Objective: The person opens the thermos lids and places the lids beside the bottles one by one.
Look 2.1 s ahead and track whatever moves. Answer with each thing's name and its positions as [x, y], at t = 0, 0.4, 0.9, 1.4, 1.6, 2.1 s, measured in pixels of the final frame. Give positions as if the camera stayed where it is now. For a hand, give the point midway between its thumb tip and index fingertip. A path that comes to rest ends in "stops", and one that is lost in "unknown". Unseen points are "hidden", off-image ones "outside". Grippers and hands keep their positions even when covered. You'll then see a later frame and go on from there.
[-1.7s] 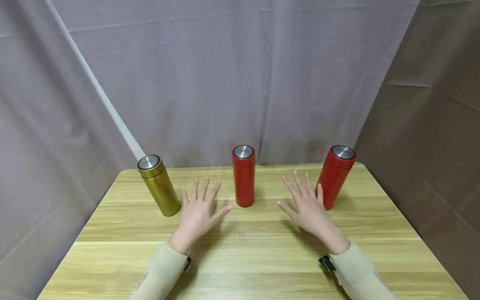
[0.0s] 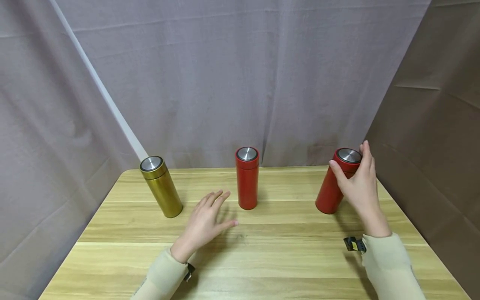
right hand: [355, 152] [353, 161] [342, 175] [340, 176] [340, 177] [342, 171]

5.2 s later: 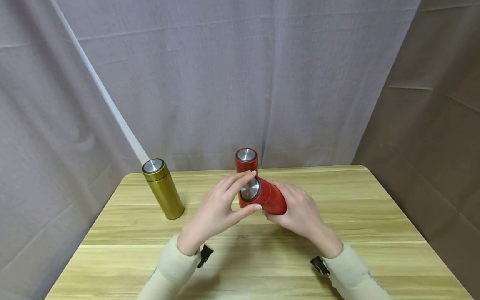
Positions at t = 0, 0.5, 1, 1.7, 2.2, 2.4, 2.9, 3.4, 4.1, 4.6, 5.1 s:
red thermos bottle: [272, 200] [271, 204] [270, 205] [269, 206] [268, 207] [267, 207] [264, 202] [265, 201] [266, 207] [265, 206] [267, 204]
red thermos lid with silver top: [253, 191] [253, 195] [252, 197] [249, 198] [248, 199] [247, 199] [242, 194] [243, 192] [245, 197] [244, 196] [247, 192]
left hand: [266, 190] [268, 194] [268, 195] [265, 194] [263, 194] [263, 195] [257, 193] [256, 191] [256, 198] stops
right hand: [276, 198] [273, 203] [273, 204] [272, 203] [270, 205] [270, 204] [271, 200] [270, 198] [267, 205] [266, 204] [269, 201]

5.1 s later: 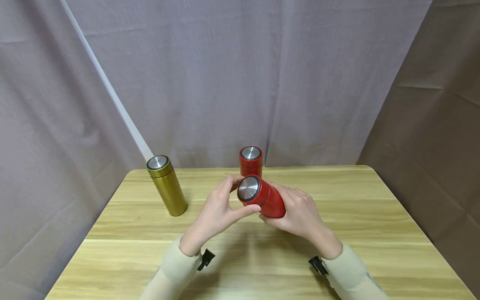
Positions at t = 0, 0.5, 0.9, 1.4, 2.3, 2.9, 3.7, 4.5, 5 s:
red thermos bottle: [271, 203] [270, 208] [270, 209] [269, 208] [271, 208] [269, 210] [269, 209] [268, 213] [266, 212]
red thermos lid with silver top: [251, 191] [249, 197] [249, 198] [247, 196] [250, 196] [247, 198] [246, 195] [246, 201] [243, 198]
right hand: [273, 200] [272, 205] [271, 205] [271, 205] [271, 205] [269, 208] [269, 207] [268, 210] [266, 210]

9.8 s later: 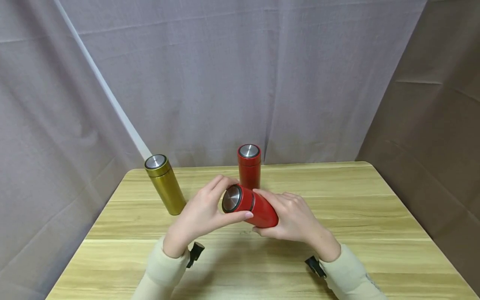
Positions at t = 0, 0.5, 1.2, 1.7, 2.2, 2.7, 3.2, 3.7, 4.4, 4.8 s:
red thermos lid with silver top: [237, 200] [236, 201] [235, 204] [234, 202] [235, 202] [235, 206] [233, 207] stops
left hand: [254, 201] [255, 200] [251, 203] [251, 203] [252, 203] [253, 207] [250, 207] stops

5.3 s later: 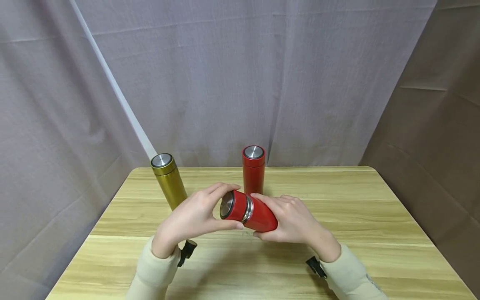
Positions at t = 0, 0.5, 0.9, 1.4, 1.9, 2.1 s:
red thermos lid with silver top: [233, 206] [231, 205] [232, 204] [231, 206] [213, 188] [204, 182]
left hand: [249, 207] [246, 205] [246, 206] [246, 208] [229, 190] [219, 182]

